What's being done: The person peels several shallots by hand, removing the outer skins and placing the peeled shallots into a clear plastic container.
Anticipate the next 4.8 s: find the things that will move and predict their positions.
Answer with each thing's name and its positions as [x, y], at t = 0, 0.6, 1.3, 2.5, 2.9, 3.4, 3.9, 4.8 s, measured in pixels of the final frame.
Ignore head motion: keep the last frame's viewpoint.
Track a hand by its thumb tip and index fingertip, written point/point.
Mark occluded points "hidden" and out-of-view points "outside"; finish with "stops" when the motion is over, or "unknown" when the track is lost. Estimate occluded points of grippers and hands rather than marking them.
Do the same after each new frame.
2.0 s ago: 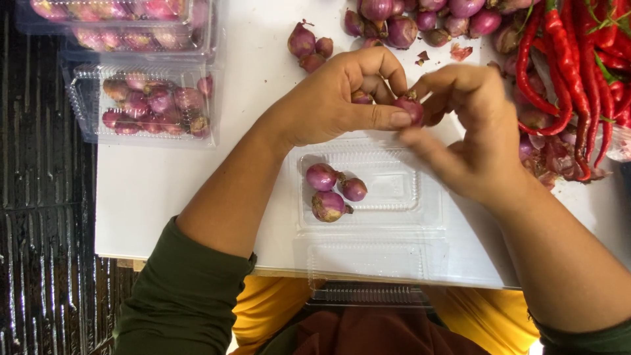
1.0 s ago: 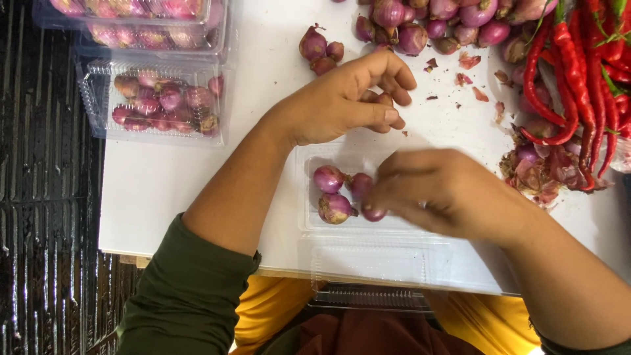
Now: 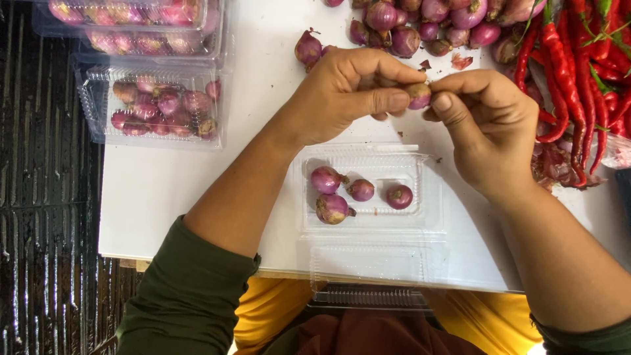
purple shallot with tan tip: [418, 96] [415, 93] [415, 92] [413, 95] [414, 92] [387, 178] [394, 170] [394, 170]
small round shallot: [329, 50] [329, 50] [329, 50] [329, 50] [329, 50] [329, 50] [329, 50] [427, 89]
oval reddish shallot: [319, 70] [319, 70] [319, 70] [319, 70] [319, 70] [319, 70] [319, 70] [381, 103]
plump purple shallot: [308, 48] [308, 48] [308, 48] [308, 48] [308, 48] [308, 48] [332, 61] [379, 86]
left hand: [408, 102]/[423, 77] [421, 109]/[414, 83] [417, 111]/[437, 65] [421, 114]/[421, 83] [409, 112]/[431, 59] [393, 143]/[390, 139] [335, 67]/[327, 24] [401, 104]/[401, 92]
right hand: [434, 98]/[436, 89] [426, 110]/[432, 81] [429, 97]/[435, 81] [430, 101]/[428, 89] [427, 101]/[438, 72] [379, 185]/[373, 173] [419, 107]/[419, 106] [428, 101]/[441, 69]

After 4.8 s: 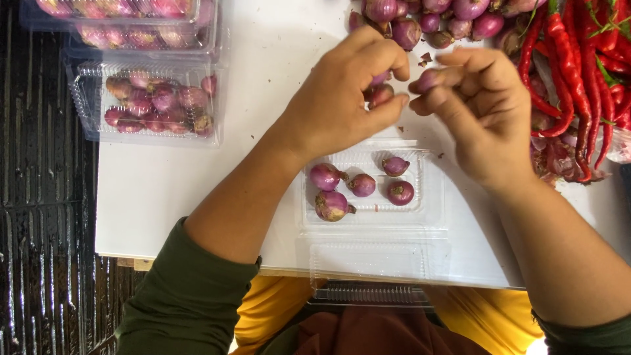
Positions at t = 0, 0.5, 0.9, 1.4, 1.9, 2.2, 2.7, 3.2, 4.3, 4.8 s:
small round shallot: [428, 82] [425, 85] [422, 87] [420, 98] [371, 167] [347, 168] stops
oval reddish shallot: [381, 97] [382, 96] [381, 96] [386, 102] [371, 100] [370, 100] [388, 104] [377, 107] [412, 94] [420, 84]
plump purple shallot: [379, 79] [379, 83] [380, 84] hidden hidden hidden hidden [339, 80] [378, 93] [373, 79]
left hand: [401, 97]/[401, 85] [421, 101]/[431, 75] [418, 105]/[430, 73] [419, 116]/[430, 87] [394, 106]/[405, 87] [393, 108]/[404, 88] [414, 114]/[427, 69] [360, 97]/[363, 93] [415, 108]/[416, 86] [427, 103]/[422, 73]
right hand: [429, 94]/[443, 61] [428, 99]/[454, 72] [450, 82]/[441, 70] [423, 105]/[441, 90] [369, 188]/[365, 171] [371, 180]/[366, 166] [407, 115]/[419, 101] [429, 88]/[432, 89] [428, 100]/[431, 78] [429, 98]/[440, 85]

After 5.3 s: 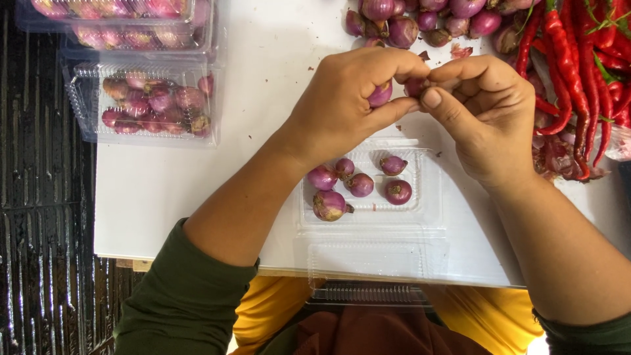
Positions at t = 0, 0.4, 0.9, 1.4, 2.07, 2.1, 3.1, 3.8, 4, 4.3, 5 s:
oval reddish shallot: [416, 87] [416, 86] [414, 85] [414, 85] [412, 77] [413, 78] [414, 97] [413, 97] [413, 100] [415, 97] [417, 92]
plump purple shallot: [380, 93] [378, 92] [375, 89] [374, 87] [368, 78] [368, 79] [381, 96] [381, 96] [385, 103] [382, 98] [378, 90]
left hand: [418, 105]/[426, 77] [420, 103]/[423, 80] [422, 101]/[414, 82] [421, 102]/[415, 83] [421, 97]/[411, 69] [421, 98]/[411, 69] [427, 115]/[415, 93] [424, 117]/[412, 91] [422, 119]/[412, 96] [429, 118]/[413, 94] [427, 111]/[416, 86]
right hand: [425, 95]/[438, 80] [445, 77]/[440, 80] [435, 81]/[436, 85] [429, 89]/[434, 79] [456, 72]/[457, 51] [455, 74]/[452, 47] [412, 108]/[432, 89] [423, 100]/[426, 90] [422, 102]/[430, 96] [432, 94]/[432, 88] [426, 95]/[434, 87]

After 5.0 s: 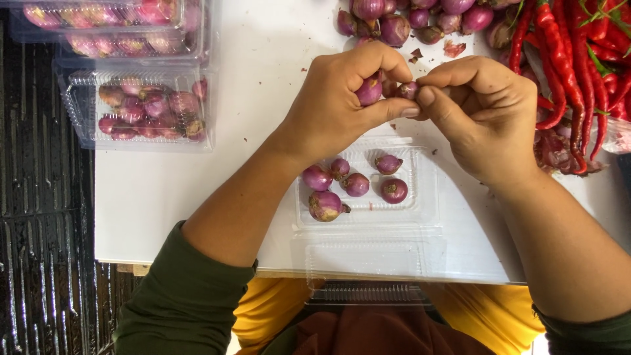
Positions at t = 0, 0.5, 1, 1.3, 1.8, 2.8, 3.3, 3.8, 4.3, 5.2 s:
oval reddish shallot: [407, 91] [407, 74] [406, 74] [406, 91] [403, 94] [398, 88] [402, 86] [403, 95] stops
plump purple shallot: [369, 90] [359, 82] [361, 84] [375, 97] [376, 99] [370, 91] [368, 88] [373, 95] [370, 94] [367, 90]
left hand: [418, 109]/[406, 84] [414, 87]/[407, 69] [414, 91]/[388, 79] [418, 114]/[405, 92] [418, 115]/[400, 94] [418, 116]/[398, 86] [414, 115]/[403, 82] [417, 122]/[405, 93] [415, 122]/[406, 91] [418, 115]/[414, 84]
right hand: [418, 93]/[426, 85] [440, 78]/[440, 86] [423, 87]/[425, 71] [412, 100]/[423, 80] [410, 102]/[415, 87] [411, 113]/[423, 75] [422, 84]/[427, 75] [417, 94]/[419, 87] stops

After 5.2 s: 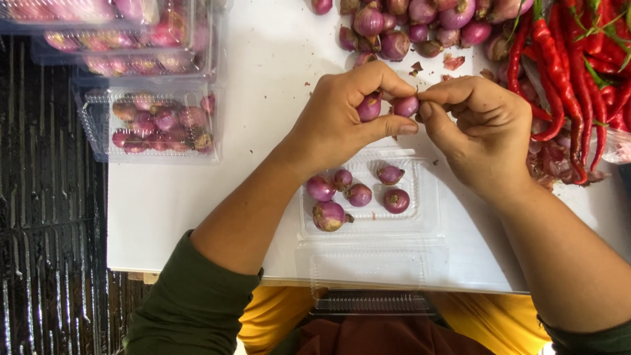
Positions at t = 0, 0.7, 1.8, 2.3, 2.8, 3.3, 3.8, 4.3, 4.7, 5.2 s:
oval reddish shallot: [405, 106] [408, 89] [403, 113] [407, 90] [413, 100] [414, 109] [407, 100] [403, 86] [411, 102] [408, 100]
plump purple shallot: [369, 106] [364, 99] [371, 114] [358, 95] [365, 103] [370, 112] [362, 101] [354, 93] [369, 109] [364, 105]
left hand: [419, 129]/[414, 101] [410, 107]/[413, 80] [410, 140]/[414, 102] [406, 105]/[411, 79] [411, 121]/[418, 87] [413, 128]/[427, 96] [407, 114]/[419, 84] [400, 100]/[410, 68] [407, 122]/[417, 93] [405, 113]/[418, 85]
right hand: [420, 106]/[424, 100] [427, 97]/[441, 92] [415, 112]/[418, 121] [467, 79]/[455, 115] [422, 117]/[428, 93] [418, 118]/[429, 108] [422, 113]/[428, 97] [442, 91]/[438, 94] [419, 110]/[427, 96] [415, 109]/[421, 99]

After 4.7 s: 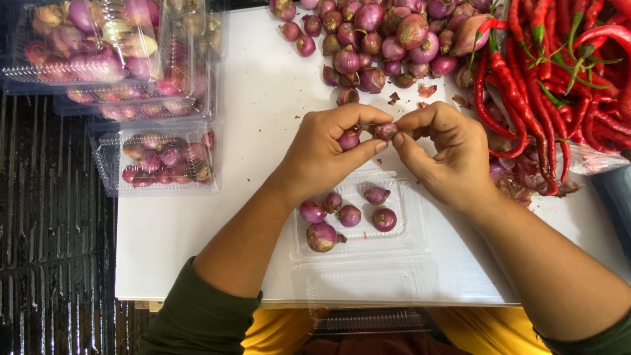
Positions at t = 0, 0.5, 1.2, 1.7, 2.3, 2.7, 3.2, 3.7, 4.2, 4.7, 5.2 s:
oval reddish shallot: [385, 131] [382, 130] [380, 127] [395, 148] [353, 210] [359, 212] stops
plump purple shallot: [348, 139] [343, 136] [339, 132] [328, 124] [344, 120] [362, 123] [378, 136] [357, 123] [380, 128] [384, 127] [391, 131]
left hand: [383, 148]/[388, 123] [380, 141]/[389, 116] [378, 141]/[385, 112] [369, 134]/[374, 106] [363, 125]/[368, 95] [378, 144]/[374, 104] [388, 159]/[386, 113] [369, 136]/[368, 122] [381, 149]/[380, 109] [384, 145]/[381, 114] [377, 131]/[370, 131]
right hand: [395, 137]/[400, 124] [391, 136]/[395, 127] [408, 122]/[405, 122] [381, 158]/[385, 133] [366, 203]/[354, 197] [393, 132]/[401, 129] [393, 137]/[399, 126] [424, 122]/[413, 122] [389, 147]/[395, 109] [398, 145]/[402, 115] [395, 149]/[401, 116]

